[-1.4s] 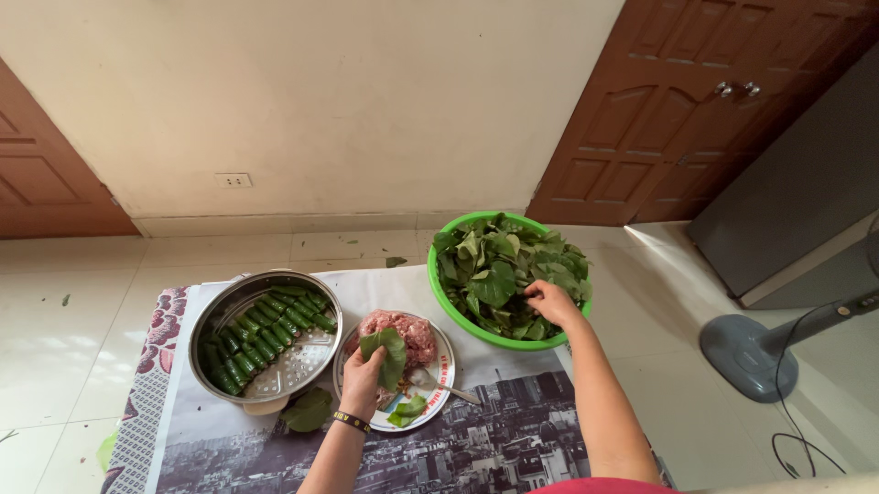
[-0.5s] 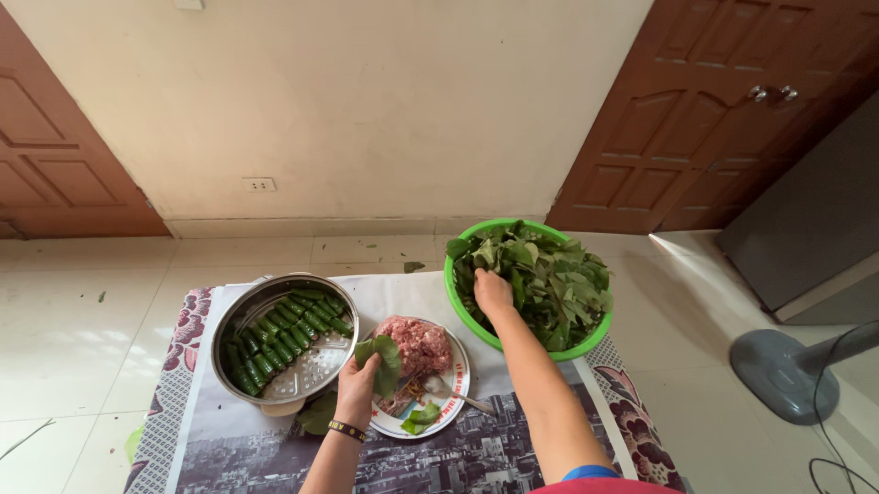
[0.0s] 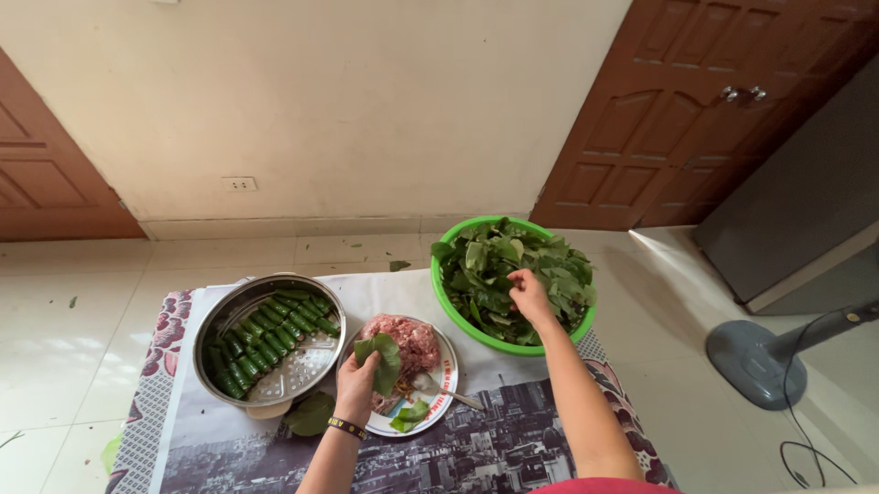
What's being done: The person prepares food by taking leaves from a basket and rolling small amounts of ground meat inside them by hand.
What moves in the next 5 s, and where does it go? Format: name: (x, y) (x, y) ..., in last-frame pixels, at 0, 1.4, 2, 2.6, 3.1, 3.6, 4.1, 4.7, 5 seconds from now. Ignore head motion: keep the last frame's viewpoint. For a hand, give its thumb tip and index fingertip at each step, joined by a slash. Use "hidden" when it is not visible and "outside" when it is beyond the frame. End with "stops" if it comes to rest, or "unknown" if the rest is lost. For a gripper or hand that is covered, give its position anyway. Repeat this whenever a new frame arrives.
broad green leaf: (383, 361) (382, 360) (386, 358) (386, 358) (387, 358) (402, 359) (378, 358) (372, 372) (372, 401)
small green leaf: hidden hidden hidden (501, 283) (505, 273) (458, 322) (370, 346) (375, 367) hidden
left hand: (376, 353)/(380, 347) (375, 352)/(380, 347) (380, 351)/(384, 345) (379, 350)/(384, 345) (380, 350)/(385, 346) (396, 353)/(402, 348) (367, 353)/(367, 337) (353, 362)/(367, 349) (378, 376)/(378, 368)
right hand: (510, 287)/(508, 277) (504, 282)/(500, 271) (519, 292)/(513, 275) (514, 279)/(510, 279) (522, 272)/(520, 264) (468, 313)/(464, 310) (394, 357)/(398, 358) (394, 359)/(399, 352) (383, 372)/(379, 346)

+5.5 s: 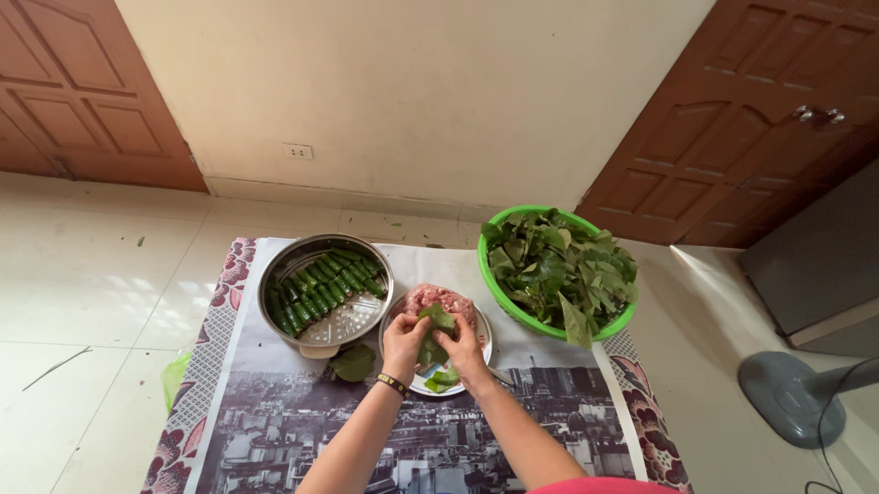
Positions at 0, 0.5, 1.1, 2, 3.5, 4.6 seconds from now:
broad green leaf: (434, 336) (416, 325) (383, 337) (385, 334) (427, 351) (426, 350)
metal spoon: hidden hidden (426, 339) (491, 360) hidden hidden
small portion of ground meat: hidden hidden hidden (435, 353) (426, 322) (431, 324)
left hand: (427, 319)/(422, 323) (404, 316)/(405, 315) (372, 327)/(372, 327) (373, 323)/(373, 322) (418, 329)/(424, 322) (425, 324)/(428, 315)
right hand: (436, 333)/(438, 321) (455, 342)/(452, 328) (439, 358)/(433, 339) (431, 357)/(433, 349) (430, 327)/(422, 313) (443, 322)/(435, 315)

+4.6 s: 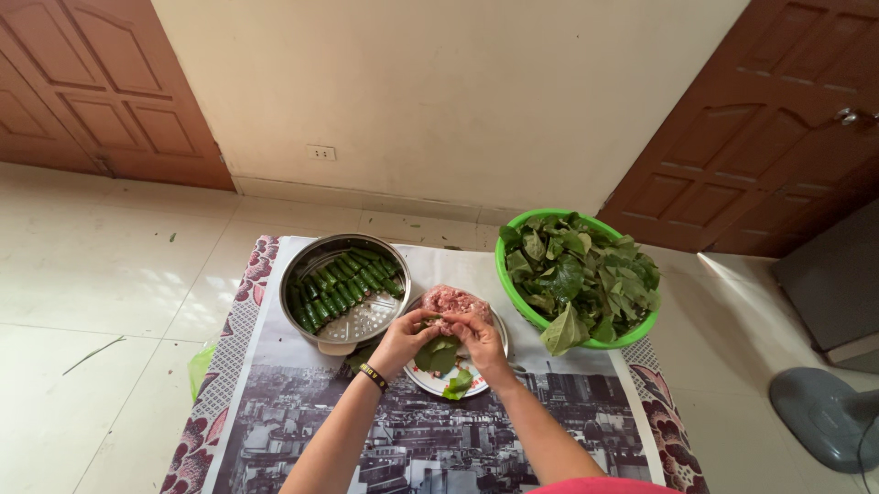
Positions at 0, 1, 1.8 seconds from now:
broad green leaf: (437, 353) (445, 318) (448, 326)

